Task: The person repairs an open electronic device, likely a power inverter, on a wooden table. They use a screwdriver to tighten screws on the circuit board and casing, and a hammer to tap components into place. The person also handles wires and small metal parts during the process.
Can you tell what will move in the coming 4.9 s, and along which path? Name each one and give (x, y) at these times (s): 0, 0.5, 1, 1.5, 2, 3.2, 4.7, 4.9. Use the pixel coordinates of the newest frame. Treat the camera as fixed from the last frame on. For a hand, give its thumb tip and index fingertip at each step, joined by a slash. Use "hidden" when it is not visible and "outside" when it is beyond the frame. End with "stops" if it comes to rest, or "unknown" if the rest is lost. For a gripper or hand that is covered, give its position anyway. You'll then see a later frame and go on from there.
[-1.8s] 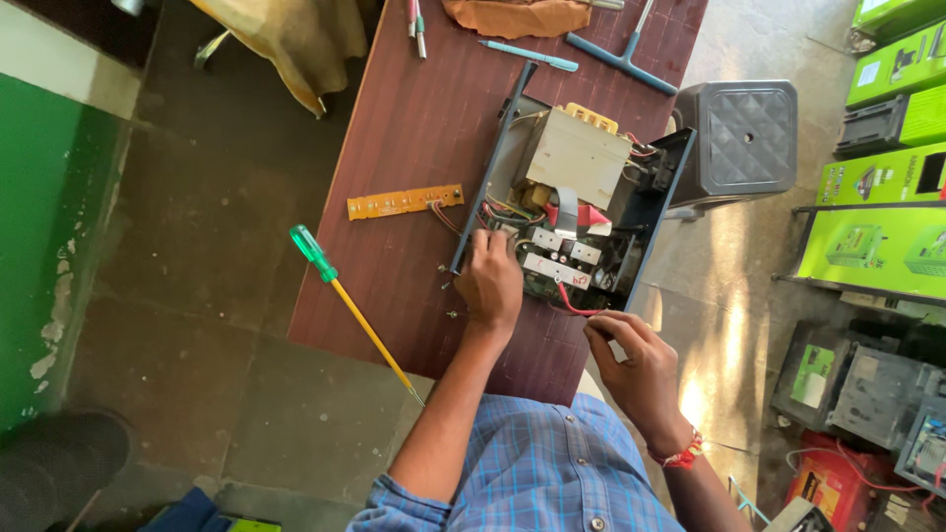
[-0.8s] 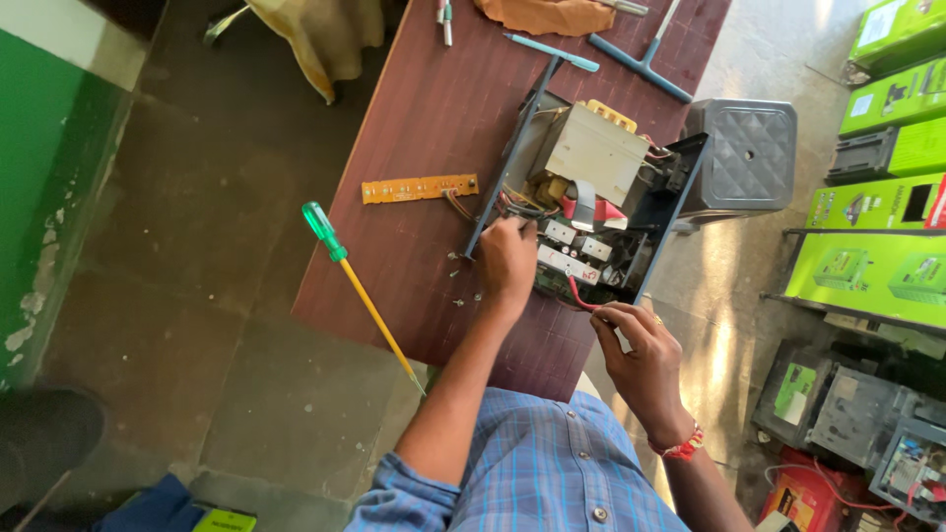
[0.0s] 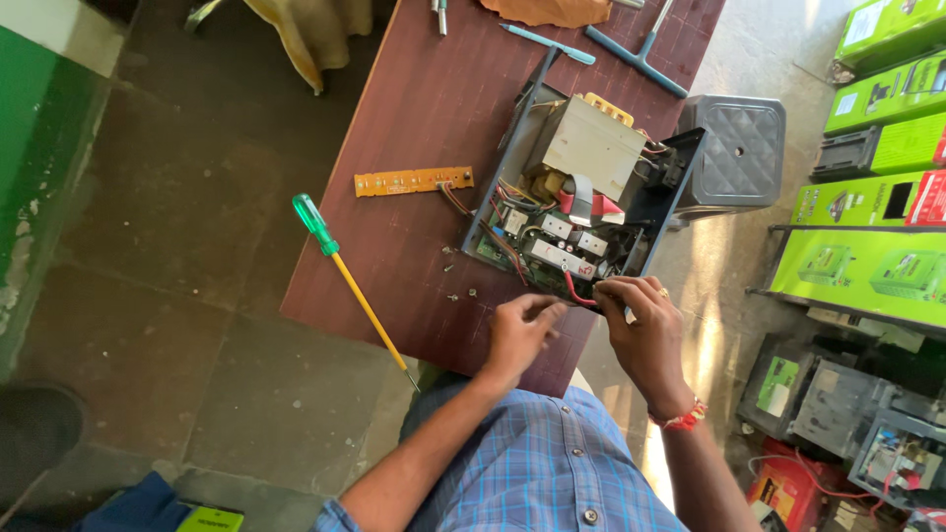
left hand: (559, 306)/(558, 302) (570, 278)/(573, 280) (570, 276)/(572, 280) (570, 276)/(572, 277) (570, 276)/(572, 276) (575, 274)/(577, 276) (557, 267)/(560, 270) (552, 267)/(560, 269)
right hand: (599, 294)/(601, 286) (578, 266)/(577, 261) (569, 261)/(571, 255) (568, 263)/(569, 255) (572, 263)/(570, 252) (574, 257)/(572, 254) (557, 246)/(567, 247) (548, 242)/(562, 244)

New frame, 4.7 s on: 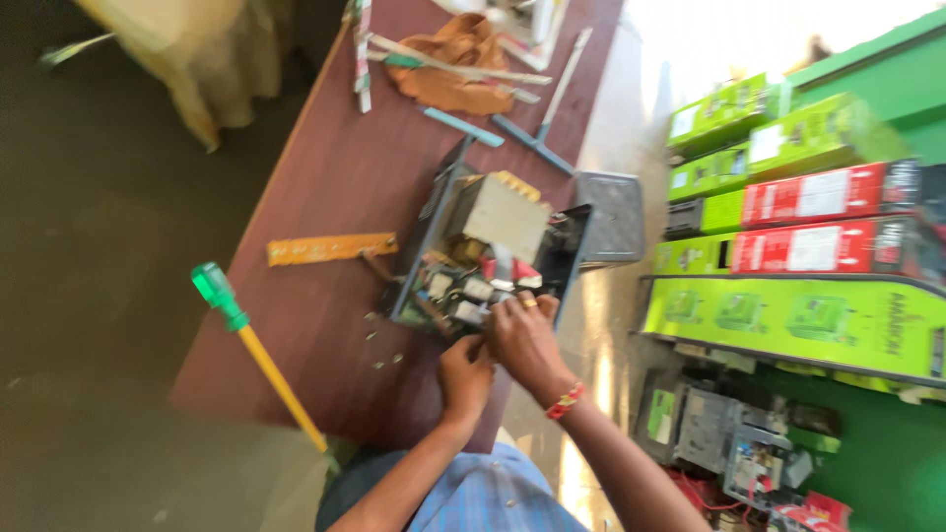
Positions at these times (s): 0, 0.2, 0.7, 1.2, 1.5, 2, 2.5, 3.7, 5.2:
left hand: (489, 342)/(491, 344) (484, 342)/(491, 343) (498, 341)/(502, 342) (500, 342)/(504, 347) (502, 340)/(506, 344) (500, 344)/(502, 341) (514, 349)/(507, 321) (491, 341)/(482, 348) (492, 318)/(488, 313)
right hand: (490, 323)/(498, 324) (481, 320)/(493, 321) (498, 325)/(511, 328) (496, 332)/(511, 333) (498, 328)/(507, 327) (496, 323)/(507, 327) (571, 263)/(573, 264) outside (625, 178)/(625, 170)

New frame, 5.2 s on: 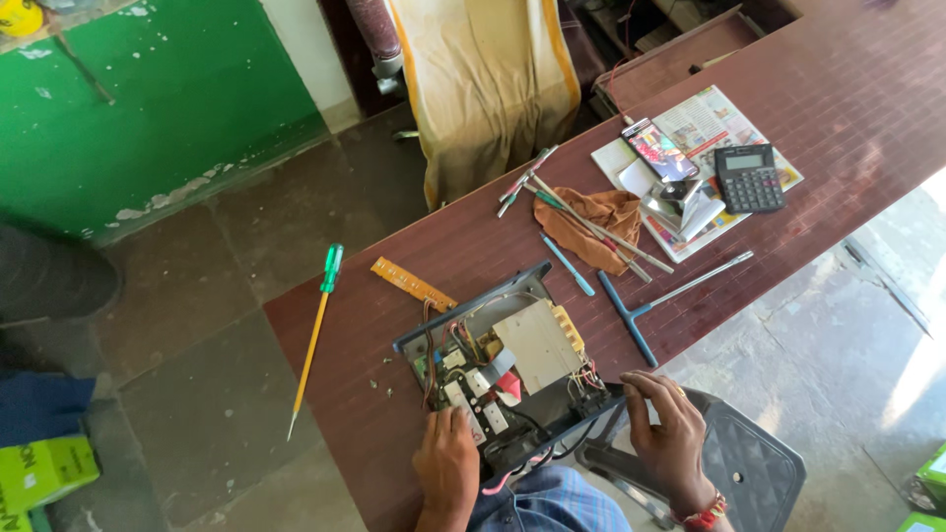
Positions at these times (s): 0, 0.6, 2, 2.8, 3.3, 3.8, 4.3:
red wire: hidden (448, 439) (452, 464) stops
left hand: (462, 421)/(462, 414) (447, 432)/(447, 418) (442, 428)/(451, 423) (441, 429)/(448, 430) (440, 427)/(447, 424) stops
right hand: (628, 385)/(629, 376) (469, 435)/(464, 423) (460, 428)/(454, 415) stops

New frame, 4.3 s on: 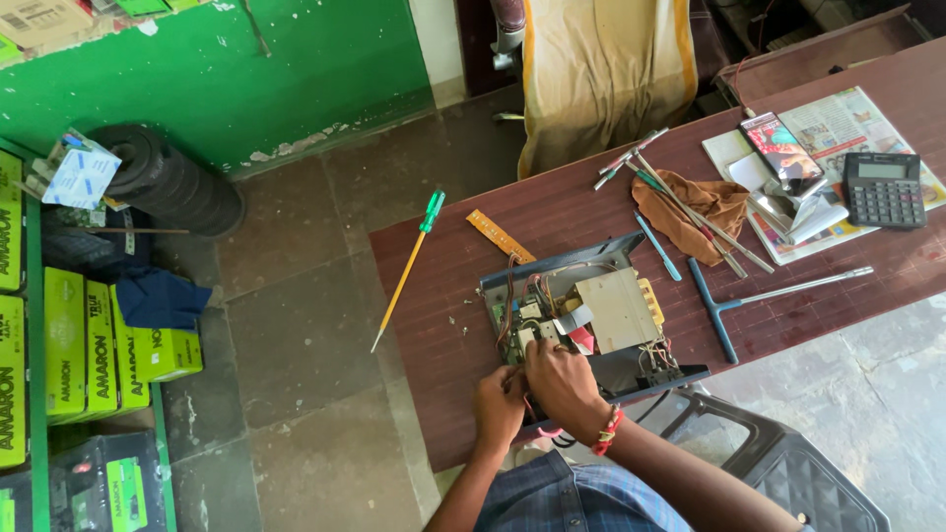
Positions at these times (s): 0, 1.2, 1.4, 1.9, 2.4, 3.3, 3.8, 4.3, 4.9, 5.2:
right hand: (538, 371)/(543, 359) (534, 366)/(540, 355) (537, 365)/(544, 359) (534, 374)/(532, 357) (522, 377)/(514, 353) (527, 368)/(527, 353) stops

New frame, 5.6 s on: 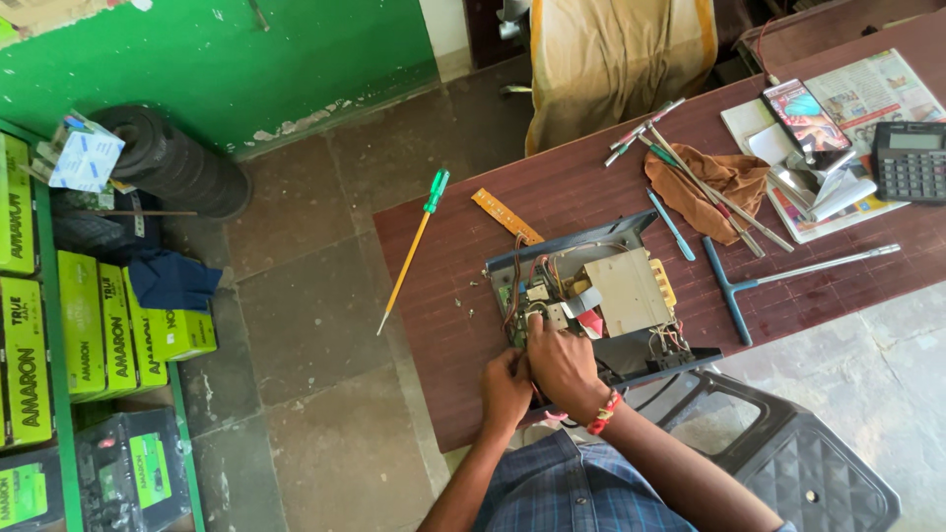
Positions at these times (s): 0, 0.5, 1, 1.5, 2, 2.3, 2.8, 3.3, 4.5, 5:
right hand: (540, 345)/(543, 332) (538, 348)/(543, 331) (539, 349)/(544, 333) (539, 351)/(545, 333) (538, 341)/(539, 330) (535, 349)/(540, 334) (537, 350)/(544, 331) (536, 357)/(534, 343) (542, 361)/(546, 341) (694, 279)/(690, 279)

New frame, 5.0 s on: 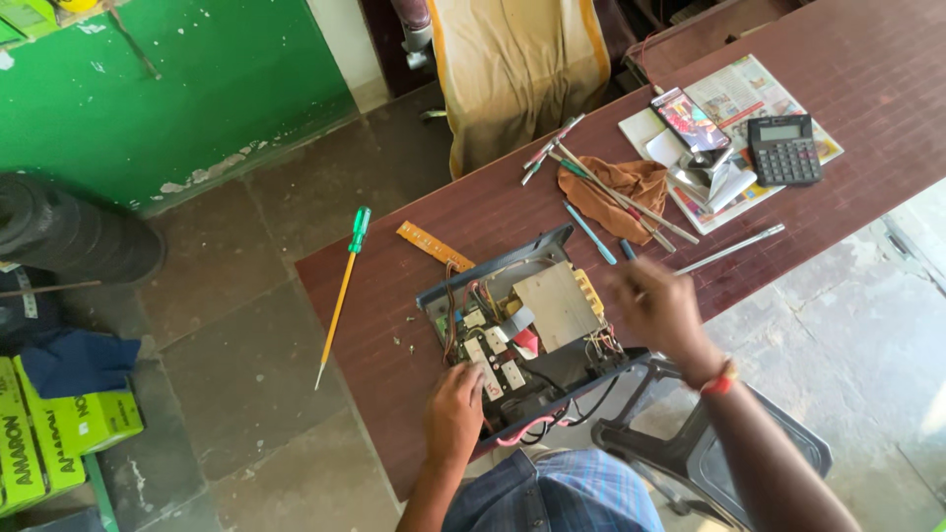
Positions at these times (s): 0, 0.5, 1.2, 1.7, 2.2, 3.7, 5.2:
left hand: (482, 377)/(479, 363) (491, 368)/(478, 372) (482, 377)/(472, 377) (468, 372)/(469, 375) (420, 358)/(415, 354) (500, 373)/(502, 371) (526, 387)/(518, 386)
right hand: (610, 282)/(607, 282) (671, 153)/(694, 126) (708, 113)/(731, 115) (665, 304)/(667, 298) (608, 391)/(613, 382) (553, 397)/(552, 383) (557, 369)/(554, 357)

